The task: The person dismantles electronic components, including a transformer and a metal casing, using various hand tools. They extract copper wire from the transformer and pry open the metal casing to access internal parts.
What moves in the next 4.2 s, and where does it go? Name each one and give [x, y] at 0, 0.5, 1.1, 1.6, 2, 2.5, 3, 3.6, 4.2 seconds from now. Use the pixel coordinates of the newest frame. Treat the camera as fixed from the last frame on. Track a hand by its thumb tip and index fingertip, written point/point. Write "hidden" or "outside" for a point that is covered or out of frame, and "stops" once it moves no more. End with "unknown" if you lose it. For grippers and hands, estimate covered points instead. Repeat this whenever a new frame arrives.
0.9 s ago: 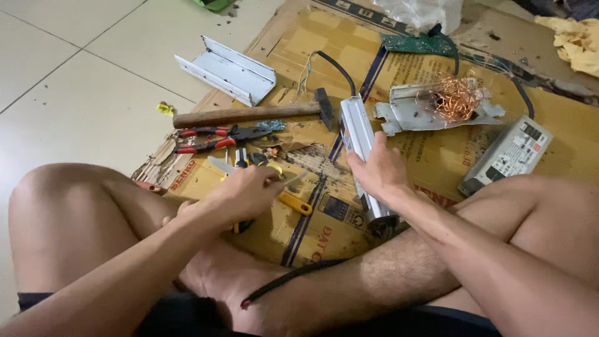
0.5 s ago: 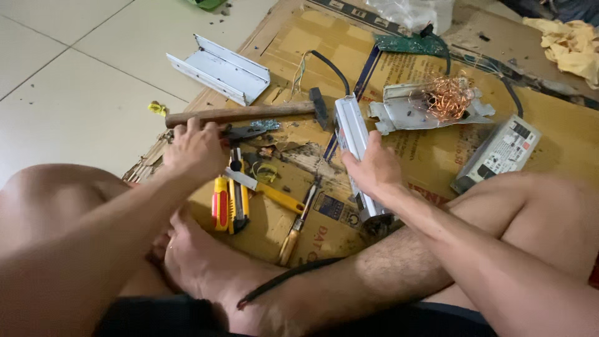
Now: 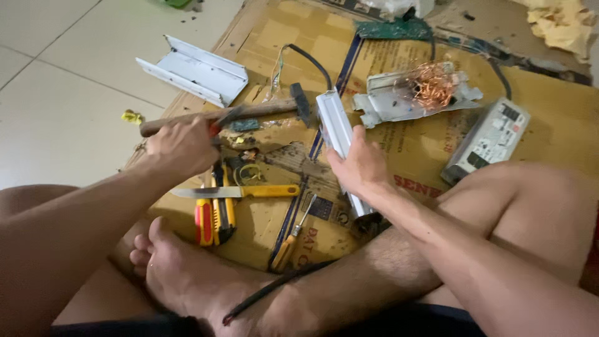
long silver metal casing with black cables: [346, 154] [348, 149] [349, 147] [350, 146] [347, 147] [343, 148] [345, 157] [332, 149] [353, 173]
red and black pliers: [215, 125] [299, 96] [300, 94] [301, 95] [301, 99] [291, 100] [210, 158] [195, 175] [195, 175]
metal prying tool: hidden hidden hidden hidden hidden hidden hidden [236, 205] [255, 208]
left hand: [208, 153]/[199, 138] [282, 107]/[284, 89] [280, 111]/[283, 88] [285, 107]/[284, 101] [294, 115]/[286, 116] [292, 115]/[279, 116] [221, 171]/[200, 158] [261, 216]/[257, 208] [266, 217]/[255, 226]
right hand: [320, 154]/[349, 138] [325, 144]/[343, 137] [327, 148]/[351, 131] [333, 143]/[357, 132] [331, 144]/[353, 137] [328, 142]/[351, 135] [321, 161]/[345, 150] [336, 168]/[333, 138] [306, 196]/[324, 166]

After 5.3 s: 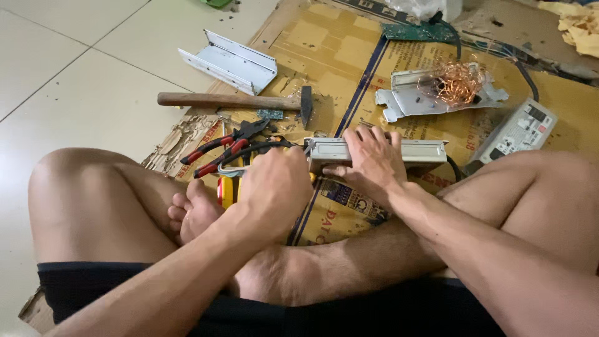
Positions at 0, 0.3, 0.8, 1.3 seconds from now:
left hand: [296, 173]/[293, 175] [298, 163]/[301, 173] [301, 160]/[296, 166] [310, 162]/[305, 173]

